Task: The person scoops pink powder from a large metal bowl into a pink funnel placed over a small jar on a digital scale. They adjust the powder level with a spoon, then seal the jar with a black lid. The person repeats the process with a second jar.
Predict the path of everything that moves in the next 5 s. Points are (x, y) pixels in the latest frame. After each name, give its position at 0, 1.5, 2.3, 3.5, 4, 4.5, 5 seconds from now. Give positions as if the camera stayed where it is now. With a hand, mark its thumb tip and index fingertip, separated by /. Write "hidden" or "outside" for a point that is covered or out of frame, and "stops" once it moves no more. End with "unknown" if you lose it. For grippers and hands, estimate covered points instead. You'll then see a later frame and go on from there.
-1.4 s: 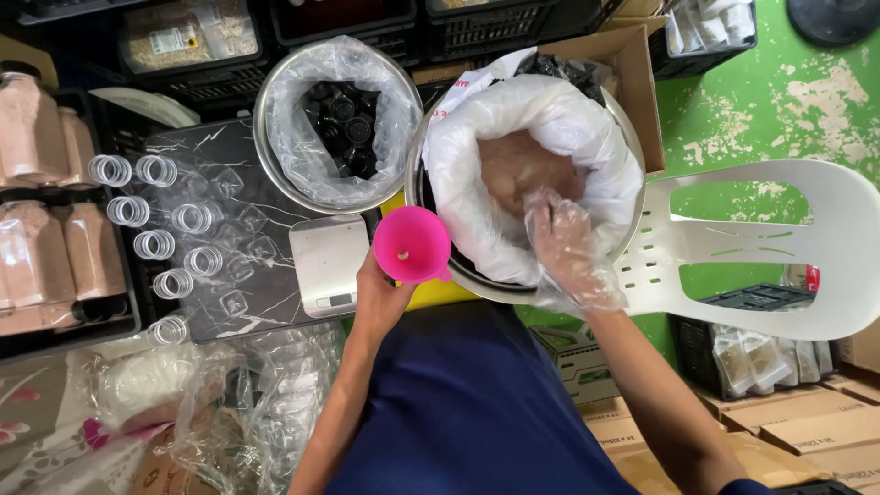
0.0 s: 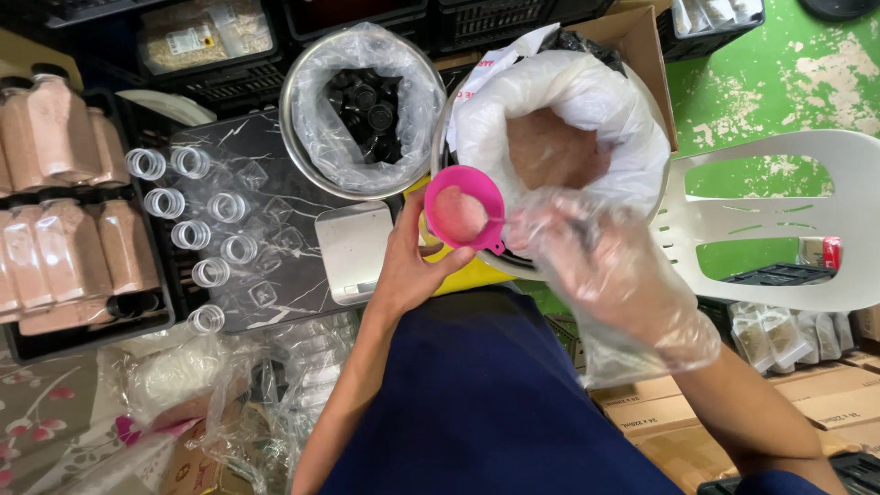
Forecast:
pink plastic funnel: (463, 208) (434, 230) (477, 173) (410, 224) (414, 220) (465, 190) (379, 198)
clear square plastic jar: (430, 234) hidden (436, 213) hidden hidden (431, 216) (381, 229)
metal spoon: (500, 220) hidden (519, 205) hidden hidden (579, 169) (451, 198)
left hand: (474, 248)/(443, 187) (441, 267)/(408, 218) (484, 227)/(448, 174) (428, 263)/(401, 208) (437, 262)/(408, 212) (487, 248)/(445, 188) (426, 239)/(392, 189)
right hand: (540, 233)/(517, 212) (554, 156)/(543, 181) (591, 242)/(547, 209) (551, 166)/(531, 179) (576, 150)/(552, 152) (669, 174)/(619, 170) (485, 185)/(473, 198)

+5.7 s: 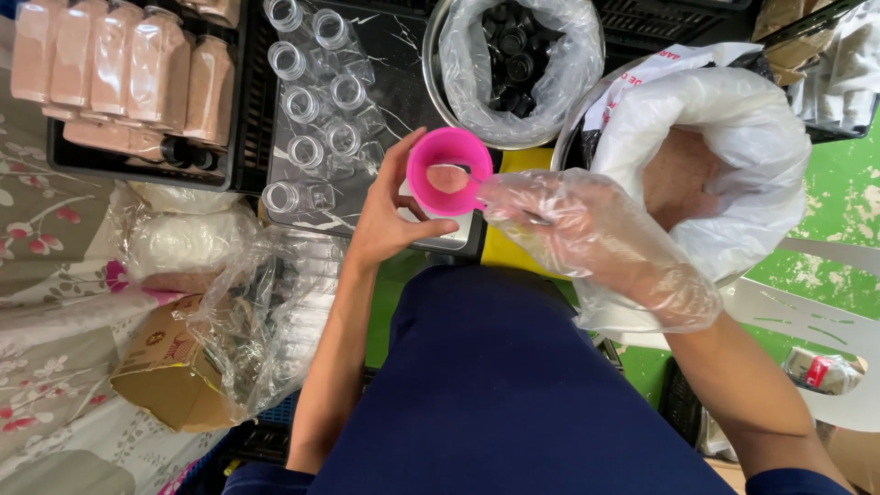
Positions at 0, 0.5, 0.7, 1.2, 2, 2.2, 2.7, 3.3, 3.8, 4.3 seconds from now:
pink plastic funnel: (448, 170) (465, 167) (463, 167) (500, 160) (439, 141) stops
metal spoon: (492, 197) (535, 201) (532, 197) (727, 150) (713, 183) (713, 162) (790, 159) (790, 159) (790, 159) hidden
white plastic sack of pink powder: (692, 168) (692, 168) (692, 168) (692, 168) (692, 168) (692, 168) (622, 177) (637, 186) (645, 191) (642, 171)
left hand: (455, 225)/(422, 133) (466, 211)/(445, 133) (464, 211)/(445, 132) (483, 223)/(466, 123) (439, 252)/(404, 213) (530, 308)/(522, 293) (599, 127)/(608, 70) (604, 127)/(601, 102) (647, 194)/(679, 62) (680, 110)/(674, 97)
right hand: (499, 213)/(476, 183) (533, 229)/(511, 199) (539, 231)/(511, 199) (840, 223)/(788, 191) (662, 221)/(665, 214) (656, 215)/(652, 206) (658, 187)/(735, 153) (714, 194)/(742, 167) (717, 175)/(754, 137) (649, 202)/(655, 217)

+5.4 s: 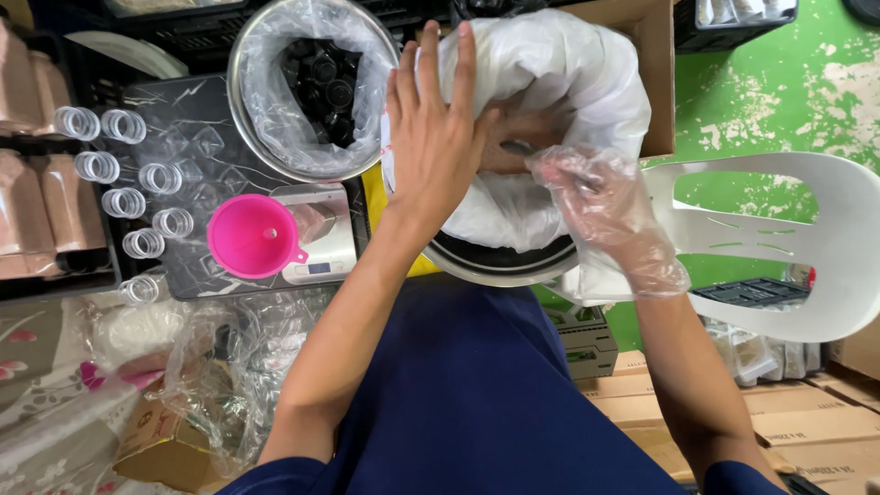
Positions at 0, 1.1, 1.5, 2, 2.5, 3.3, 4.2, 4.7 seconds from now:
metal spoon: (547, 159) (353, 193) (418, 247) hidden hidden hidden hidden hidden
white plastic sack of pink powder: (520, 135) (517, 114) (517, 114) (537, 100) (511, 102) (511, 115) (503, 163) (505, 113)
left hand: (492, 110)/(465, 31) (191, 310)/(145, 312) (243, 281)/(202, 281) (492, 156)/(414, 126) (424, 138)/(422, 140) (393, 114)/(341, 49) (440, 72)/(430, 124) (450, 129)/(388, 91)
right hand: (543, 180)/(533, 174) (447, 220)/(425, 209) (417, 265)/(409, 229) (563, 203)/(592, 176) (583, 51)/(638, 14) (616, 60)/(687, 14) (592, 36)/(596, 51) (609, 98)/(580, 105)

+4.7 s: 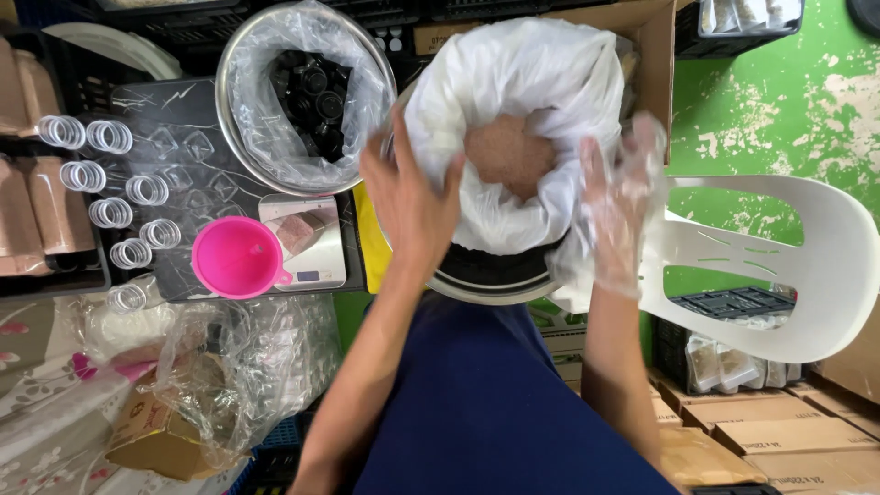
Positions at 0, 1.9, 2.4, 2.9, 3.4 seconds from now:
white plastic sack of pink powder: (512, 142) (494, 156) (498, 187) (500, 170) (499, 162)
left hand: (456, 153)/(396, 115) (457, 127)/(413, 90) (416, 107)/(454, 132) (457, 199)/(393, 154) (434, 231)/(419, 214)
right hand: (615, 127)/(586, 141) (595, 116)/(586, 105) (588, 120)/(584, 115) (566, 187)/(594, 156) (537, 255)/(543, 238)

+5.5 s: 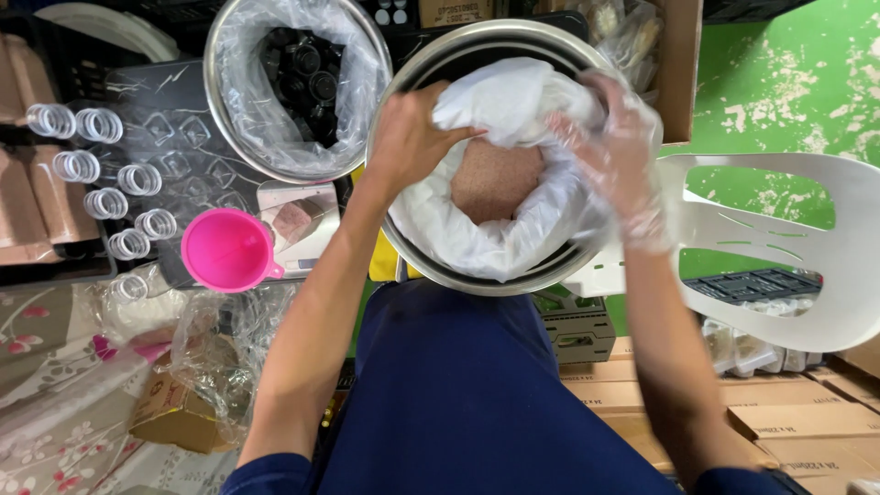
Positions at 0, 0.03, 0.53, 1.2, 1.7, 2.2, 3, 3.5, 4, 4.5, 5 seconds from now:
white plastic sack of pink powder: (499, 170) (499, 167) (498, 166) (478, 152) (497, 156) (480, 143) (500, 155) (506, 148) (507, 155) (502, 161) (486, 149)
left hand: (485, 135)/(448, 87) (483, 134)/(440, 90) (424, 108)/(416, 125) (455, 231)/(379, 193) (456, 219)/(419, 181) (460, 191)/(408, 214) (410, 144)/(440, 162) (514, 153)/(493, 52) (494, 74)/(461, 77) (472, 67)/(452, 84) (451, 195)/(404, 207)
right hand: (569, 194)/(580, 102) (557, 170)/(599, 97) (573, 185)/(569, 186) (530, 222)/(548, 209) (546, 229)/(535, 219) (500, 251)/(516, 236) (528, 223)/(528, 219) (564, 155)/(578, 157) (609, 141)/(583, 143) (601, 125)/(572, 132) (575, 214)/(554, 190)

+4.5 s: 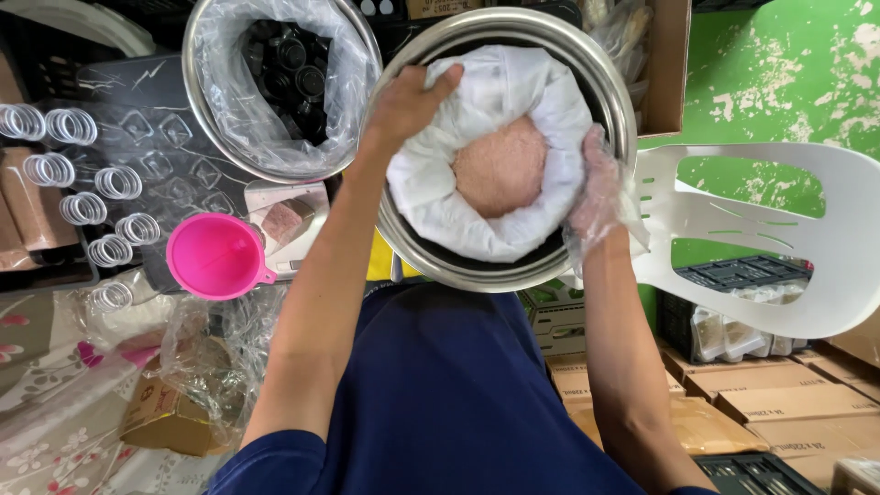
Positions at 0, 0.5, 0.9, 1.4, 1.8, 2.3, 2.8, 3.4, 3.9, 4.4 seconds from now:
white plastic sack of pink powder: (495, 157) (478, 144) (479, 151) (485, 142) (475, 128) (480, 133) (480, 143) (485, 141) (480, 138) (483, 132)
left hand: (464, 60)/(443, 78) (445, 194)/(396, 206) (457, 179)/(403, 193) (412, 166)/(415, 185) (417, 138)/(366, 124) (406, 95)/(409, 118) (409, 104)/(404, 130) (427, 134)/(400, 127) (416, 115)/(420, 124) (437, 155)/(393, 178)
right hand: (596, 119)/(566, 127) (568, 208)/(547, 184) (522, 219)/(538, 210) (504, 209)/(504, 211) (534, 153)/(548, 172) (569, 142)/(550, 143) (560, 138)/(557, 169) (548, 145)/(541, 173) (518, 139)/(535, 153) (498, 195)/(524, 198)

